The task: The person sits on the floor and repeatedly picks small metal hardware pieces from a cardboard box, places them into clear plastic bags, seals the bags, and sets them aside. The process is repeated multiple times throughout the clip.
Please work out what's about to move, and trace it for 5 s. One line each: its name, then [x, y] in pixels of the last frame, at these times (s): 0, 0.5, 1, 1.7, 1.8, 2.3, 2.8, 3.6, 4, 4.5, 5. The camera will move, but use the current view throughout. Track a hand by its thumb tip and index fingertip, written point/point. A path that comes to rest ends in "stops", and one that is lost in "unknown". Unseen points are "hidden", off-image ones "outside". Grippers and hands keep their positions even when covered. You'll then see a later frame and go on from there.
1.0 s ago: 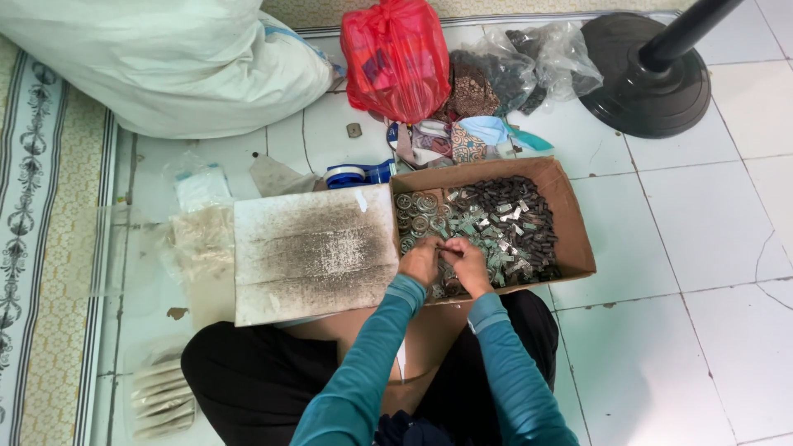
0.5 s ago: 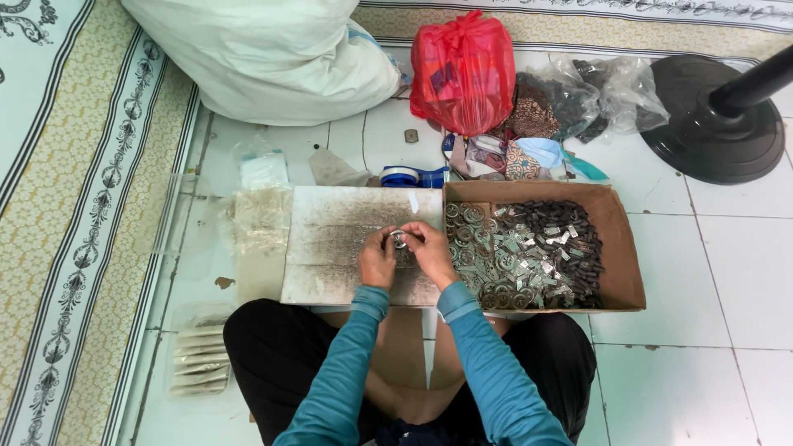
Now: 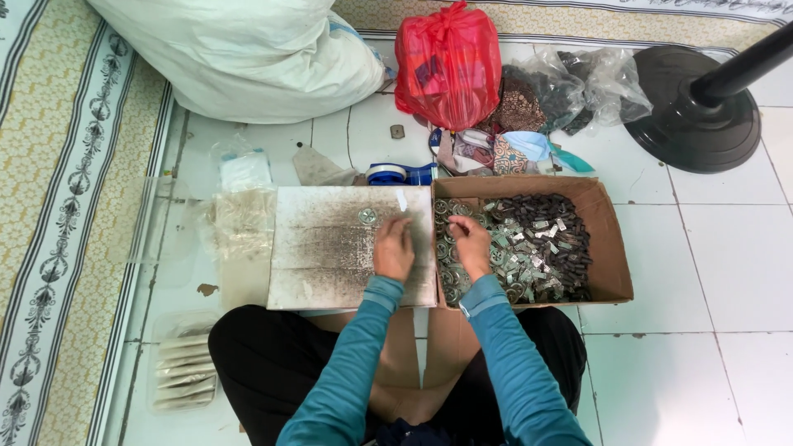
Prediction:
round silver metal piece: hidden hidden [455, 247] [391, 232] stops
round brownish metal piece: hidden hidden hidden hidden hidden hidden [457, 242] [387, 225] stops
left hand: [408, 230]/[412, 221] [452, 253]/[456, 237] [447, 245]/[453, 235] [383, 249]/[378, 230] [402, 245]/[409, 230] [451, 243]/[457, 231] [451, 238]/[451, 231] [440, 242]/[449, 233] [455, 251]/[460, 241] [459, 249]/[462, 239] [456, 244]/[460, 235]
right hand: [453, 228]/[449, 221] [451, 255]/[454, 244] [466, 244]/[465, 242] [427, 233]/[423, 227] [450, 231]/[446, 225] [455, 235]/[454, 232] [465, 240]/[465, 237] [470, 240]/[469, 235] [463, 261]/[461, 241] [474, 253]/[472, 250] [462, 251]/[469, 240]

